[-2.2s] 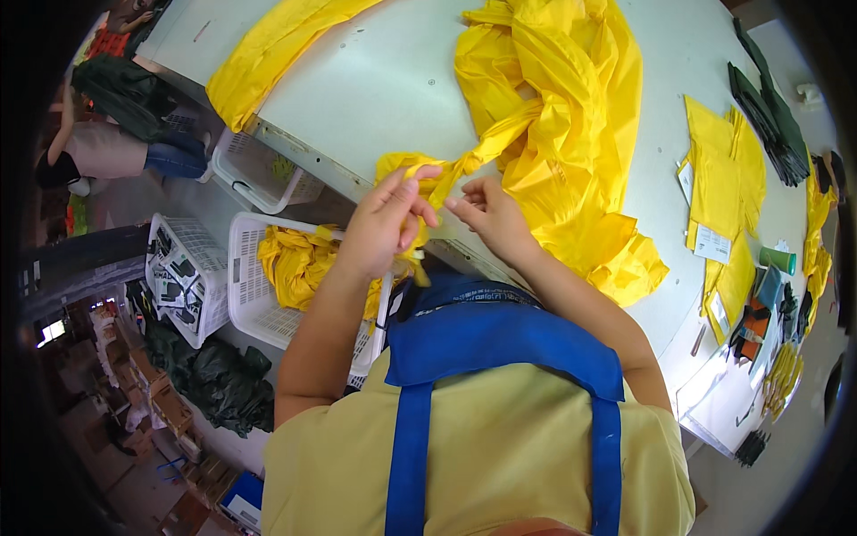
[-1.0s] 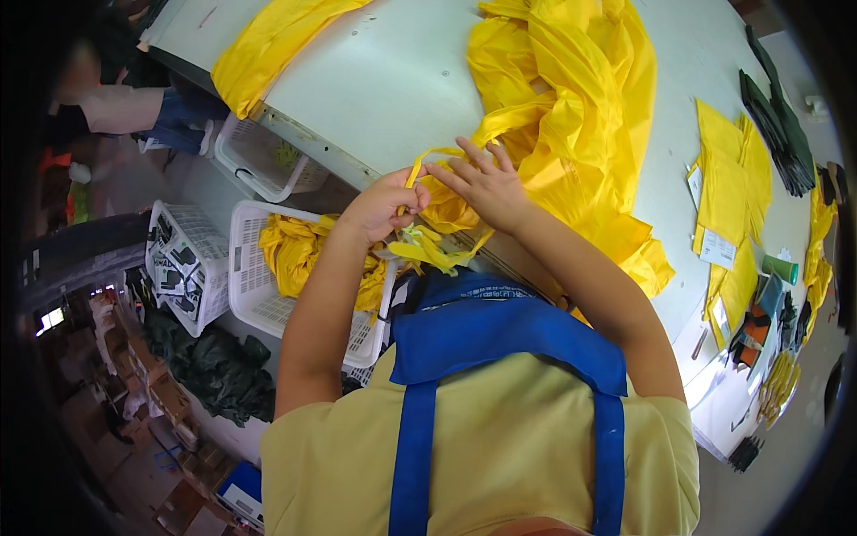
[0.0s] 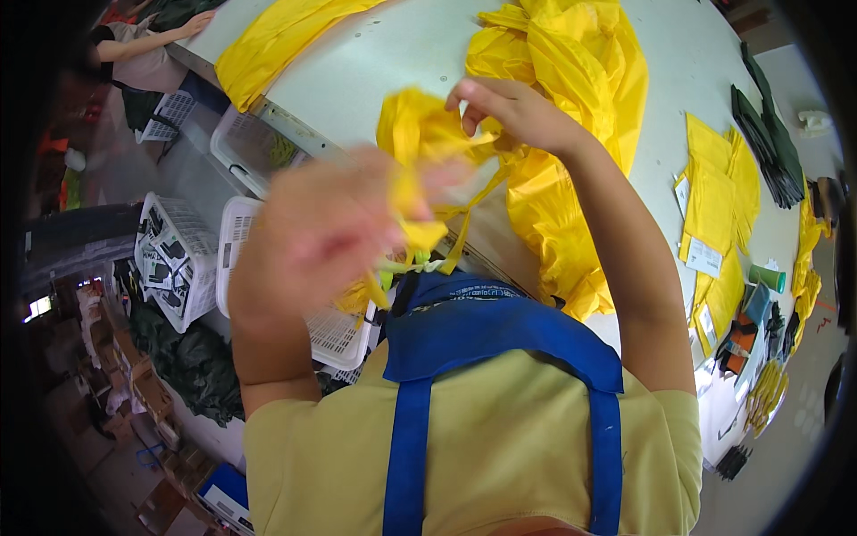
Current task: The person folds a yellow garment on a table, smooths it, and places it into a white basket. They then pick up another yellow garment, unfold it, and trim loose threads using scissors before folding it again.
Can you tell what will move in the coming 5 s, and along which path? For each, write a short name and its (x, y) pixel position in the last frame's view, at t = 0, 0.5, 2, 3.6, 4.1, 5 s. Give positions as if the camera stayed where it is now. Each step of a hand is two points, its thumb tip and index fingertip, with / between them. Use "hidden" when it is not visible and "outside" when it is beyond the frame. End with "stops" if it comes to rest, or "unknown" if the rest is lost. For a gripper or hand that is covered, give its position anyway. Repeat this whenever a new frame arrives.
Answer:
yellow hooded rain jacket: (556, 141) (560, 121) (562, 136) (553, 142) stops
bunch of yellow fabric strips: (408, 241) (373, 199) (319, 192) outside (757, 251) (764, 320)
left hand: (390, 226)/(441, 176) (379, 139)/(377, 102) (292, 145)/(297, 97) unknown
right hand: (459, 123)/(459, 103) (524, 178)/(485, 155) (655, 107)/(622, 89) outside (788, 233)/(787, 222) (777, 349)/(784, 354)

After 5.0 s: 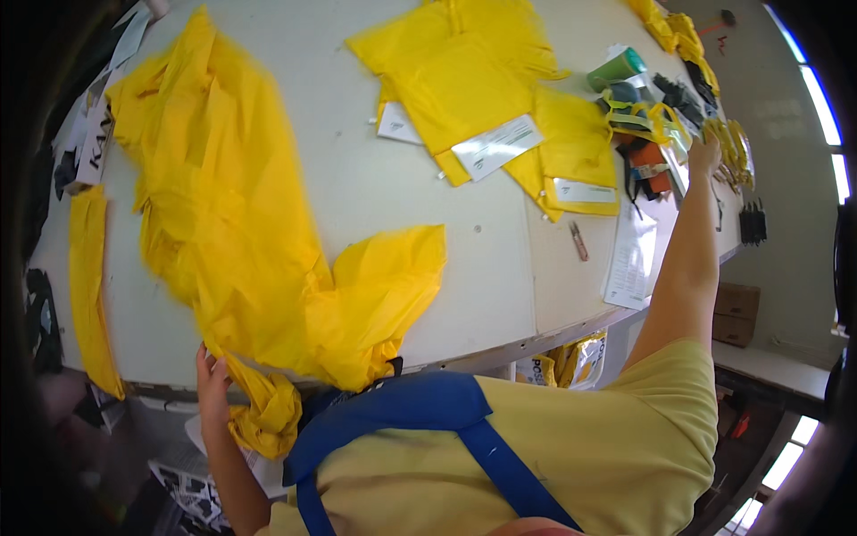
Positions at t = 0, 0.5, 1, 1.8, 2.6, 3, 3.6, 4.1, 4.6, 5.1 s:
yellow hooded rain jacket: (248, 228) (268, 267) (243, 276) (266, 227) (184, 100) (251, 68) (177, 185) (192, 206) (243, 203) (294, 205)
bunch of yellow fabric strips: (649, 123) (621, 121) stops
left hand: (222, 355)/(214, 339) (202, 342)/(199, 334) (260, 344)/(234, 308) (198, 303)/(208, 248) unknown
right hand: (696, 134)/(709, 130) (366, 330)/(350, 278) (265, 395)/(236, 377) (328, 265)/(326, 258) (220, 117)/(229, 86) outside (278, 281)/(270, 257) (249, 278)/(254, 254) (411, 116)/(407, 104) (333, 277)/(332, 236)

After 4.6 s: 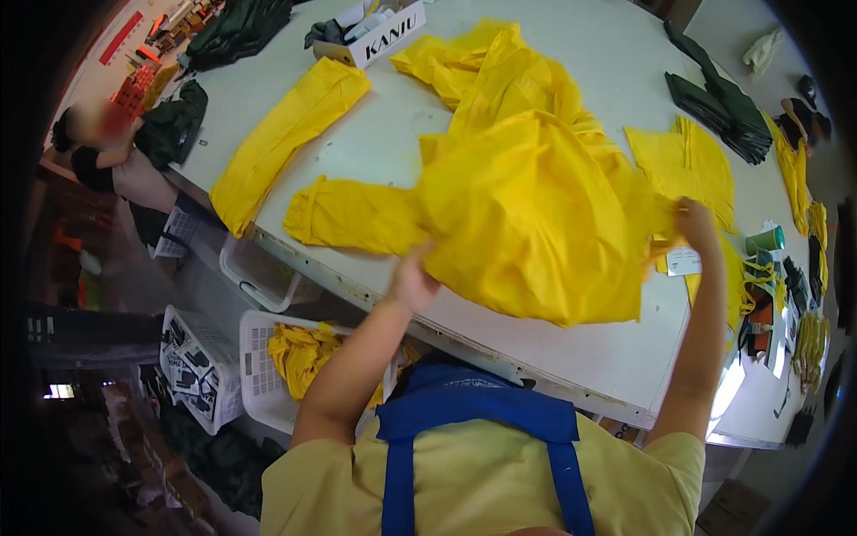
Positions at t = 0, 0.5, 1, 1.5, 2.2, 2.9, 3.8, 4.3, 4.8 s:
yellow hooded rain jacket: (529, 188) (543, 216) (552, 214) (547, 235) (544, 225) (557, 265) (553, 254) (566, 257) (564, 260)
left hand: (433, 239)/(453, 230) (435, 222)/(429, 193) (500, 286)/(499, 243) (494, 333)/(513, 334) (514, 297)/(526, 290) (513, 346)/(533, 328) (500, 371)/(506, 359) (466, 336)/(470, 333) (467, 313)/(456, 317)
right hand: (675, 215)/(674, 206) (558, 285)/(576, 257) (616, 264)/(625, 258) (578, 322)/(585, 294) (546, 259)/(550, 244) (559, 379)/(553, 347) (610, 374)/(606, 360) (645, 356)/(645, 350) (578, 393)/(574, 389)

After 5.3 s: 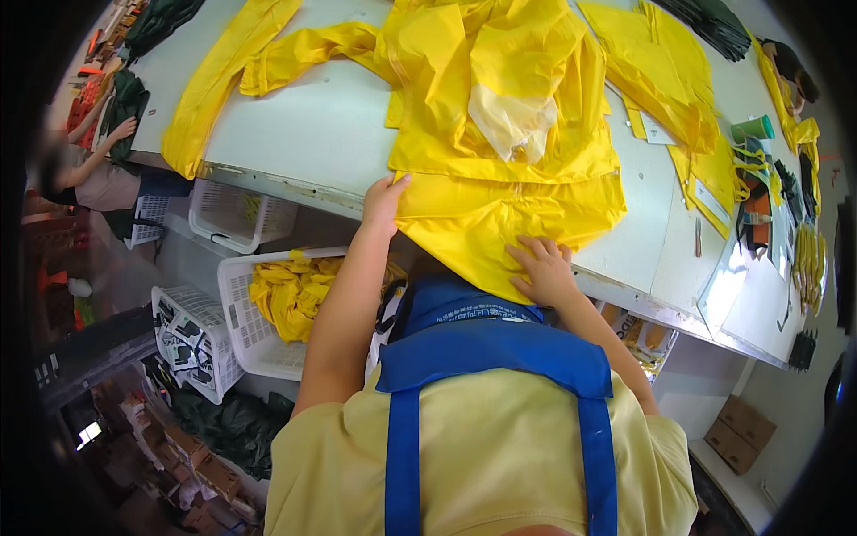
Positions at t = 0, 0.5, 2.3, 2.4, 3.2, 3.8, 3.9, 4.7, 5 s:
yellow hooded rain jacket: (502, 100) (501, 107) (515, 134) (514, 134) (508, 145) (509, 129) (512, 123) (508, 104) (503, 98)
small thread snips: (698, 237) (698, 237) (522, 188) (523, 196) (649, 218) stops
left hand: (408, 178)/(409, 175) (447, 196)/(443, 187) (467, 210)/(473, 208) (467, 210)/(473, 208) (407, 205)/(398, 188) (430, 222)/(423, 204) (473, 229)/(471, 203) (504, 226)/(513, 181) (515, 235)/(532, 207)
right hand: (516, 282)/(512, 249) (671, 225)/(689, 221) (517, 187)/(506, 191) (517, 192)/(505, 196) (641, 214)/(649, 214) (532, 182)/(536, 166) (527, 157)/(530, 151) (533, 231)/(517, 208) (552, 242)/(542, 215)

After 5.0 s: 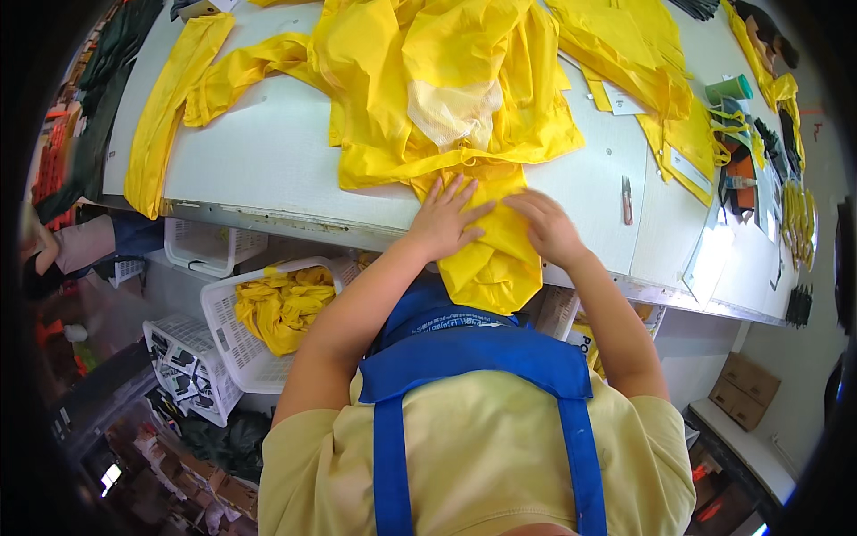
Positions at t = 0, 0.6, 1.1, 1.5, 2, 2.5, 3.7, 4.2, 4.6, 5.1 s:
yellow hooded rain jacket: (449, 87) (429, 49) (410, 37) (416, 36) (414, 35) (415, 34) (424, 36) (418, 45) stops
left hand: (478, 231)/(492, 201) (475, 240)/(470, 226) (467, 202)/(463, 198) (476, 200)/(471, 190) (479, 196)/(475, 189) (470, 185)/(464, 177) (444, 177)/(442, 172) (513, 184)/(513, 176) (529, 192)/(520, 188) (525, 187)/(514, 185)
right hand: (517, 235)/(504, 208) (497, 198)/(516, 184) (489, 215)/(481, 198) (492, 176)/(497, 167) (491, 184)/(493, 178) (493, 188)/(487, 173) (521, 170)/(526, 159) (526, 178)/(528, 163) (539, 182)/(538, 171) (535, 179)/(533, 172)

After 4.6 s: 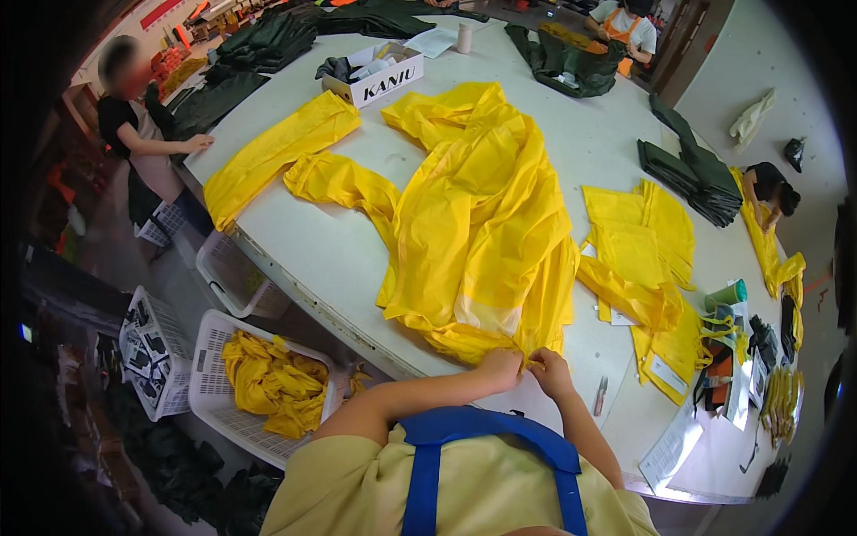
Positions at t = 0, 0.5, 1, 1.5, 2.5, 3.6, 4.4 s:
yellow hooded rain jacket: (482, 228) (480, 227) (480, 228) (493, 239) (520, 282) (476, 260) (498, 293)
left hand: (521, 372)/(516, 368) (519, 368)/(511, 364) (517, 366)/(512, 365) (450, 339)/(448, 334) (476, 375)/(484, 348) (419, 305)/(417, 278) (432, 327)/(436, 306)
right hand: (532, 367)/(534, 358) (529, 364)/(530, 358) (525, 371)/(529, 365) (563, 372)/(568, 366) (490, 359)/(496, 337) (474, 280)/(465, 263) (518, 336)/(505, 315)

